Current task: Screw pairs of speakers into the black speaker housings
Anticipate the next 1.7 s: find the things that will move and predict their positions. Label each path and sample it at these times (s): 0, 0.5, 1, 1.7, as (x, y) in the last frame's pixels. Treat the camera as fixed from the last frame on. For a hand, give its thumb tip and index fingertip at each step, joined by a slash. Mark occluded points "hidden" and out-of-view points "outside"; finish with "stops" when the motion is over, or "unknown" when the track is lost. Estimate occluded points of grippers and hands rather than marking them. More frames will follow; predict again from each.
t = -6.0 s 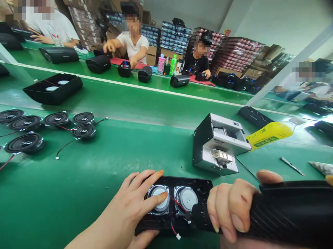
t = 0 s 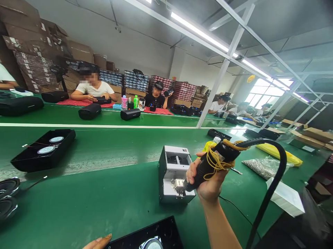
black electric screwdriver: (211, 163) (223, 175) (159, 245) outside
black speaker housing: (148, 237) (148, 237) outside outside
right hand: (229, 167)/(198, 157) (254, 184)/(207, 159) (165, 221)/(134, 215) outside/(97, 238)

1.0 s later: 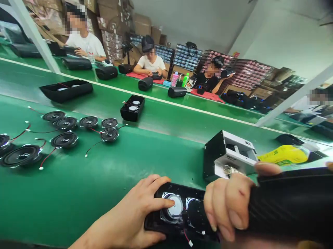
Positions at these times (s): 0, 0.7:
black electric screwdriver: (286, 206) (221, 190)
black speaker housing: (180, 211) (167, 211)
left hand: (151, 228)/(174, 207) (162, 239)/(174, 216)
right hand: (280, 192)/(253, 170) (267, 215)/(195, 171)

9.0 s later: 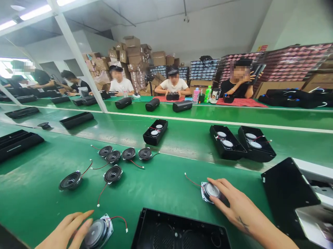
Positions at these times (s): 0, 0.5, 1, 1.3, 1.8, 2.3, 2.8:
round speaker with red wire: hidden hidden (164, 246) (164, 241) stops
round speaker with red wire: (211, 192) (215, 204) outside outside outside outside outside
right hand: (211, 193)/(206, 182) (223, 213)/(212, 191) outside/(196, 235) outside/(192, 237) outside/(191, 236) outside/(191, 239) outside/(192, 241)

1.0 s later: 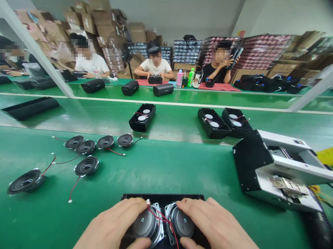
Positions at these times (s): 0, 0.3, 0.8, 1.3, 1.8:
round speaker with red wire: (147, 224) (148, 219) stops
left hand: (143, 228)/(148, 206) (140, 221)/(153, 207) (143, 217)/(157, 211) (147, 219)/(154, 213) (146, 218)/(154, 214)
right hand: (179, 232)/(178, 208) (171, 226)/(175, 209) (176, 227)/(174, 209) (178, 226)/(174, 211) (177, 229)/(174, 212)

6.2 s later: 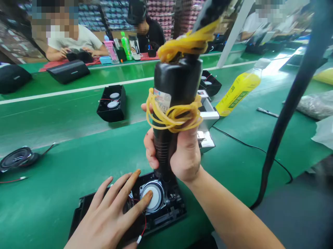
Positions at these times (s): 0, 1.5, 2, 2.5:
black electric screwdriver: (172, 111) hidden (291, 58) (294, 85)
black speaker housing: (130, 207) (133, 199) hidden hidden
left hand: (128, 223)/(150, 195) (136, 206)/(152, 193) unknown

